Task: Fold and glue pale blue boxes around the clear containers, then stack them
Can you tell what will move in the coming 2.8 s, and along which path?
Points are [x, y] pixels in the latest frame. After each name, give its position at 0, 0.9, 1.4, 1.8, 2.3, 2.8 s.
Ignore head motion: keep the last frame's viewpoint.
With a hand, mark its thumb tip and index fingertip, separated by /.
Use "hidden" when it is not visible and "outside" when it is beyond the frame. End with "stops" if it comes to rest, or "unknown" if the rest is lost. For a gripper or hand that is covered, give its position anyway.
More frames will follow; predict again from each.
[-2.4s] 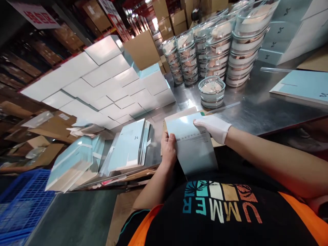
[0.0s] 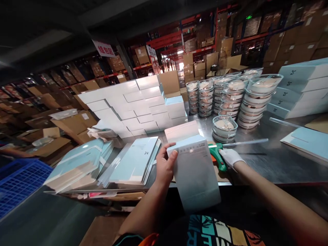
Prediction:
pale blue box: [194, 171] [198, 169] [177, 129] [227, 123] [214, 131] [195, 151]
green hot glue gun: [218, 156] [223, 150] stops
clear lidded container: [224, 125] [224, 125] [222, 124] [236, 123] [262, 121] [239, 129]
left hand: [176, 149]/[174, 145] [190, 161]/[191, 157] [166, 140]/[155, 125] [212, 140]/[213, 136] [201, 149]/[195, 138] [186, 169]/[175, 155]
right hand: [215, 144]/[220, 152] [209, 162]/[202, 156] [219, 132]/[220, 126] unknown

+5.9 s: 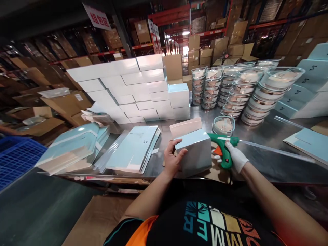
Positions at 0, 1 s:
left hand: [186, 149]/[181, 141] [188, 155]/[192, 152]

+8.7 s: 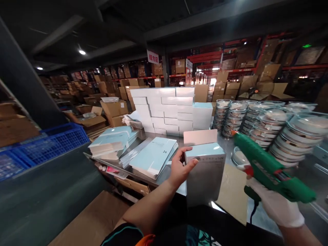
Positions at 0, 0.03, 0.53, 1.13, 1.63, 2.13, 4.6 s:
pale blue box: [204, 172] [205, 172] [209, 173] [215, 177] [216, 177] [213, 178] [198, 180]
clear lidded container: [239, 158] [239, 158] [239, 158] [239, 158] [239, 158] [239, 158] [283, 205]
left hand: [198, 159]/[191, 150] [199, 160]/[192, 150] [209, 167]/[200, 155] [204, 163]/[200, 152] [208, 173]/[205, 158] [219, 183]/[222, 161] [192, 195]/[181, 170]

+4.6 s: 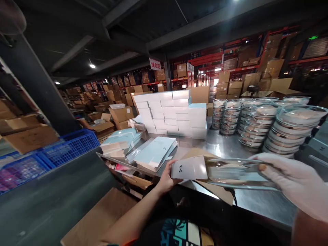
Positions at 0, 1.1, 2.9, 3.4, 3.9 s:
pale blue box: [190, 169] [192, 163] [197, 166] [195, 168] [198, 169]
green hot glue gun: [224, 165] [224, 165] hidden [229, 173] [230, 166]
left hand: [184, 180]/[176, 161] [188, 166]/[188, 159] [196, 165]/[192, 157] [188, 158]/[189, 154] [192, 166]/[190, 156]
right hand: [253, 163]/[250, 159] [203, 154]/[206, 150] unknown

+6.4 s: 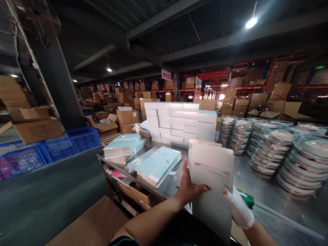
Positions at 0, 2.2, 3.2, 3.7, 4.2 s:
pale blue box: [211, 188] [213, 193] [216, 206] [212, 184] hidden
green hot glue gun: [247, 200] [250, 183] [239, 205] stops
left hand: [208, 190]/[183, 158] [207, 181]/[199, 171] [205, 186]/[204, 181] [201, 181]/[207, 164] unknown
right hand: [225, 183]/[219, 166] [239, 183]/[237, 188] [233, 196]/[227, 188] [231, 174]/[230, 152] [327, 147]/[322, 146]

